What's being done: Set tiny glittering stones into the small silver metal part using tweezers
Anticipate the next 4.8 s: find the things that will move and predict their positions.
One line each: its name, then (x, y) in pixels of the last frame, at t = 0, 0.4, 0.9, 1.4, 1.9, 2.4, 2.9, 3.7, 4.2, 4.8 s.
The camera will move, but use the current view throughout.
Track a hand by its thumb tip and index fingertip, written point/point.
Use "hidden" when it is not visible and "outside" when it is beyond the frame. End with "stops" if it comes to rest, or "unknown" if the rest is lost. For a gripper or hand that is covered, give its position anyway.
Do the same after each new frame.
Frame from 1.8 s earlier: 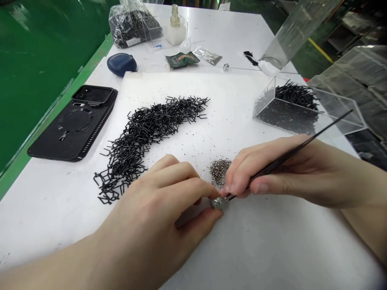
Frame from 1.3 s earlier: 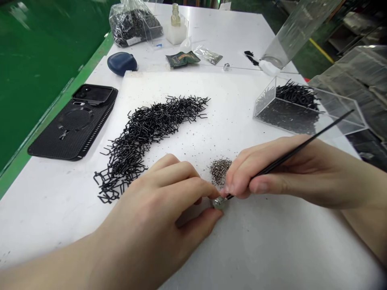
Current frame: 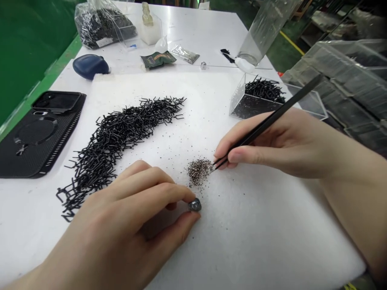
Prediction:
black tweezers: (268, 122) (271, 127) (271, 130) (270, 127) (270, 126) (260, 150) (258, 150) (258, 150) (259, 150) (281, 137)
right hand: (221, 168)/(220, 164) (218, 170)/(216, 167) (217, 172)/(214, 169) (217, 172)/(214, 169) (220, 169)/(217, 166) (209, 202)/(204, 204) (207, 204)/(201, 206) (209, 201)/(204, 205) (210, 202)/(205, 206) (226, 177)/(219, 173)

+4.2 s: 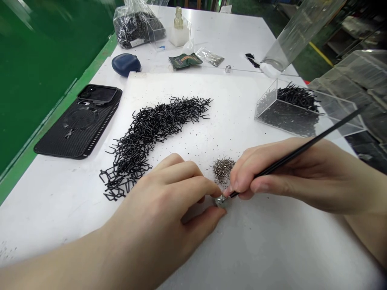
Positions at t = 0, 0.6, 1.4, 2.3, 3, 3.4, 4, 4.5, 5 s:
black tweezers: (296, 152) (332, 139) (302, 182) stops
small silver metal part: (221, 201) (220, 202) (216, 198) (217, 200) (204, 166) (210, 170) (218, 167) (217, 171) (217, 172)
small bent black strip: hidden hidden hidden (244, 134) hidden hidden (239, 163) (236, 169) (235, 169)
left hand: (209, 197)/(222, 200) (211, 197)/(224, 202) (209, 198)/(221, 202) (213, 205)/(223, 204) (224, 180)/(215, 161) (257, 191)/(211, 169) (239, 175)/(221, 158) (242, 184)/(225, 161) (239, 189)/(225, 161)
right hand: (243, 196)/(239, 199) (269, 173)/(262, 168) (231, 124)/(221, 136) (243, 135)/(256, 137) (242, 148)/(232, 143) (246, 155)/(251, 147) unknown

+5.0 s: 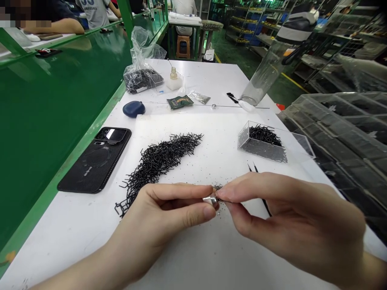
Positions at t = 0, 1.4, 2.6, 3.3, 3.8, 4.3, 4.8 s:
small silver metal part: (210, 201) (211, 204) (213, 211) (214, 210) (217, 227) stops
small bent black strip: (221, 200) (222, 203) (224, 213) (233, 210) (246, 174) (240, 185) (239, 186)
left hand: (225, 214)/(216, 191) (231, 214)/(215, 192) (236, 232)/(215, 210) (236, 235)/(214, 205) (227, 231)/(244, 228) (215, 229)/(231, 226) (205, 228)/(238, 196)
right hand: (230, 196)/(233, 207) (232, 196)/(229, 208) (231, 208)/(230, 230) (231, 206)/(231, 213) (238, 178)/(255, 160) (234, 190)/(247, 173) (230, 191)/(243, 172)

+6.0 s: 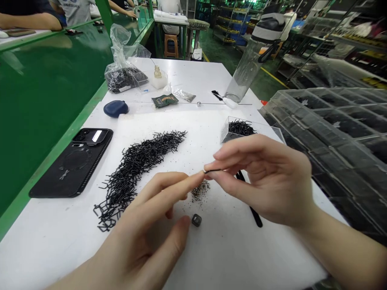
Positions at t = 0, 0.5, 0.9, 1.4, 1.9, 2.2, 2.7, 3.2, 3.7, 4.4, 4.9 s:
black tweezers: (249, 200) (249, 200) (249, 200) (249, 200) (249, 200) (251, 196) (260, 200) (241, 163) (241, 155) (236, 161) (237, 164)
small bent black strip: (213, 170) (259, 120) hidden hidden hidden hidden hidden hidden hidden hidden hidden
right hand: (210, 175)/(217, 164) (258, 123)/(261, 122) (260, 117)/(259, 118) (239, 176)/(244, 184) (229, 178)/(248, 174) (231, 178)/(238, 173) (224, 174)/(227, 171) (223, 166)/(210, 175) (208, 185)/(218, 174) (212, 185)/(214, 177) (212, 185)/(213, 179)

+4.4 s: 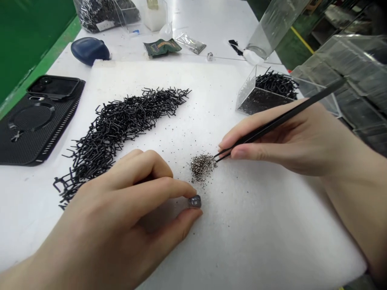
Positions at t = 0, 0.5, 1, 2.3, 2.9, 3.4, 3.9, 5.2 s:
black tweezers: (281, 120) (280, 126) (281, 126) (287, 123) (275, 151) (273, 149) (269, 148) (268, 150)
right hand: (221, 163)/(225, 152) (220, 162)/(222, 154) (220, 163)/(222, 154) (224, 164)/(226, 152) (211, 206)/(202, 201) (211, 205)/(203, 201) (211, 201)/(204, 200) (211, 201)/(203, 200)

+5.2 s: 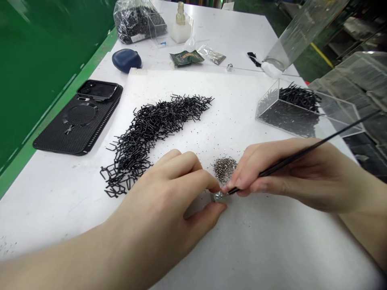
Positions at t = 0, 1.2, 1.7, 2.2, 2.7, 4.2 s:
black tweezers: (301, 153) (331, 130) (311, 140) (312, 140) (312, 142) (306, 160)
right hand: (241, 195)/(236, 193) (252, 168)/(254, 166) (248, 173)/(246, 162) (248, 172)/(247, 164) (248, 174)/(245, 165) (241, 200)/(237, 197)

